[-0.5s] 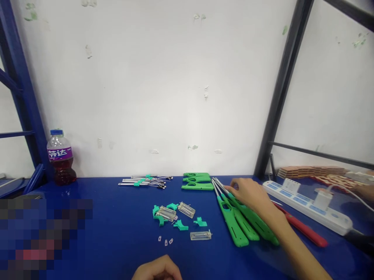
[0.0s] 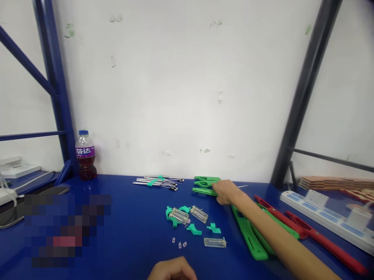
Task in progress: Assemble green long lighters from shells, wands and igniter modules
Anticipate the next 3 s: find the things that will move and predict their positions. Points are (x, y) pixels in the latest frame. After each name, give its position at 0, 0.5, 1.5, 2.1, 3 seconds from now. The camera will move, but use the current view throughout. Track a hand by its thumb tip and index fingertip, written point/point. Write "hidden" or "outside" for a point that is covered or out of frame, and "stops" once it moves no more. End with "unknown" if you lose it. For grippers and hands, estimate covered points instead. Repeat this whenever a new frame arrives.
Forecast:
green lighter shell half: (205, 191) (204, 196) (179, 273) (213, 226) (182, 250)
green lighter shell half: (205, 193) (204, 200) outside outside outside
right hand: (214, 198)/(213, 191) (219, 210)/(216, 200) outside/(200, 261) (213, 227)/(231, 237) outside

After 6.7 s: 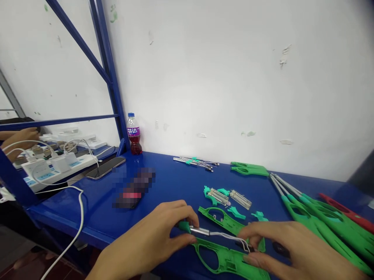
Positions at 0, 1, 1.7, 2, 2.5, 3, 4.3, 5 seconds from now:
metal wand with teal collar and wires: (198, 230) (188, 239) (187, 239) (186, 238) (189, 240) (189, 242) (194, 236) (190, 235)
small black hand tool: (280, 249) hidden hidden hidden hidden hidden (265, 277) (265, 278)
left hand: (195, 242)/(199, 234) (175, 240)/(188, 239) (169, 239)/(184, 236) (178, 243)/(192, 228) (185, 237)/(189, 245) (180, 235)/(188, 246) (189, 233)/(194, 244) (207, 197)/(210, 195)
right hand: (248, 253)/(239, 244) (235, 264)/(222, 257) (237, 271)/(232, 267) (238, 272)/(232, 267) (237, 270)/(232, 263) (236, 267)/(234, 265) (244, 260)/(235, 261) unknown

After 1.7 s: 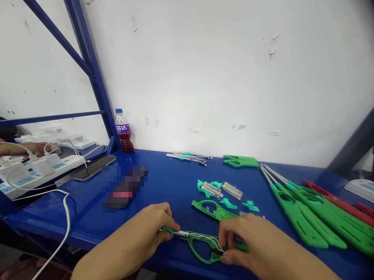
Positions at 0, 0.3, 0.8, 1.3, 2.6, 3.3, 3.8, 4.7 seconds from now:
metal wand with teal collar and wires: (180, 233) (179, 232) (182, 234) (182, 236) (187, 230) (183, 229) stops
teal plastic trigger: hidden hidden hidden hidden (206, 192) (205, 192) (202, 195) (207, 245)
small black hand tool: hidden hidden hidden hidden (254, 261) (254, 262) (255, 262) (265, 264)
left hand: (163, 235)/(177, 231) (171, 238)/(185, 223) (178, 232)/(182, 240) (174, 230)/(181, 240) (182, 227)/(187, 237) (199, 191)/(203, 189) (193, 194)/(194, 198) (182, 234)/(199, 242)
right hand: (228, 258)/(224, 255) (229, 259)/(224, 256) (228, 258)/(223, 252) (227, 255)/(226, 254) (235, 248)/(226, 250) unknown

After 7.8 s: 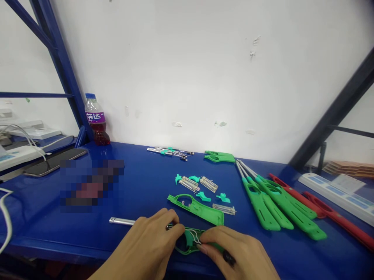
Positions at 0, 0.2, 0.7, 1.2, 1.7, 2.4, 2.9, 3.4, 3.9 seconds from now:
small black hand tool: (228, 258) (229, 259) (228, 261) (227, 263) (226, 264) (220, 262) (222, 269) (229, 266) (218, 249)
left hand: (164, 235)/(179, 243) (176, 240)/(182, 244) (175, 243)/(183, 244) (175, 245)/(184, 243) (174, 244)/(182, 241) (178, 243)/(183, 246) (178, 245)/(184, 245) (175, 245)/(182, 246) (174, 247)/(181, 249)
right hand: (204, 244)/(199, 247) (204, 244)/(199, 249) (205, 245)/(197, 248) (205, 245)/(197, 244) (204, 244)/(196, 244) (203, 246)/(199, 246) (203, 245)/(198, 249) (207, 237)/(198, 236) (213, 233)/(195, 239)

